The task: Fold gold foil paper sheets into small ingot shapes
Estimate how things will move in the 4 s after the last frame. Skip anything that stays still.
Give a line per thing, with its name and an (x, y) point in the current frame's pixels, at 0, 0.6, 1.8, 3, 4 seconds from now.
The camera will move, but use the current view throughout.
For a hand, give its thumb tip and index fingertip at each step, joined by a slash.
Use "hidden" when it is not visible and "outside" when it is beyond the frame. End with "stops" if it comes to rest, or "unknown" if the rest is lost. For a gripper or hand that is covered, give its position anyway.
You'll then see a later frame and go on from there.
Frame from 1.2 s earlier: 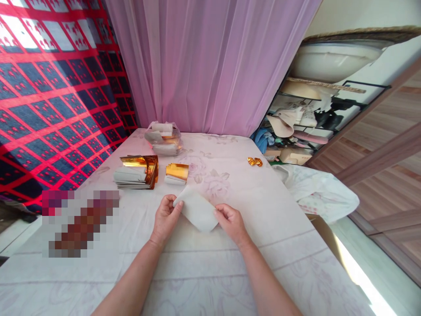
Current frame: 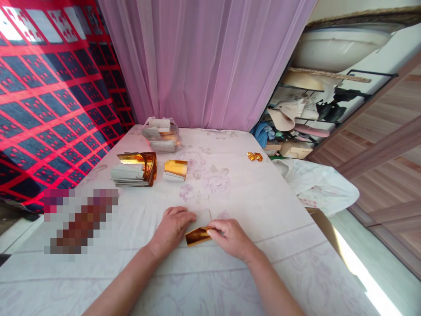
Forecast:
left hand: (188, 219)/(196, 220) (206, 255)/(209, 233) (208, 254)/(205, 230) (207, 253)/(206, 231) (187, 222)/(187, 213)
right hand: (209, 229)/(206, 237) (207, 220)/(203, 222) (209, 214)/(205, 213) (209, 218)/(205, 210) (208, 218)/(206, 213)

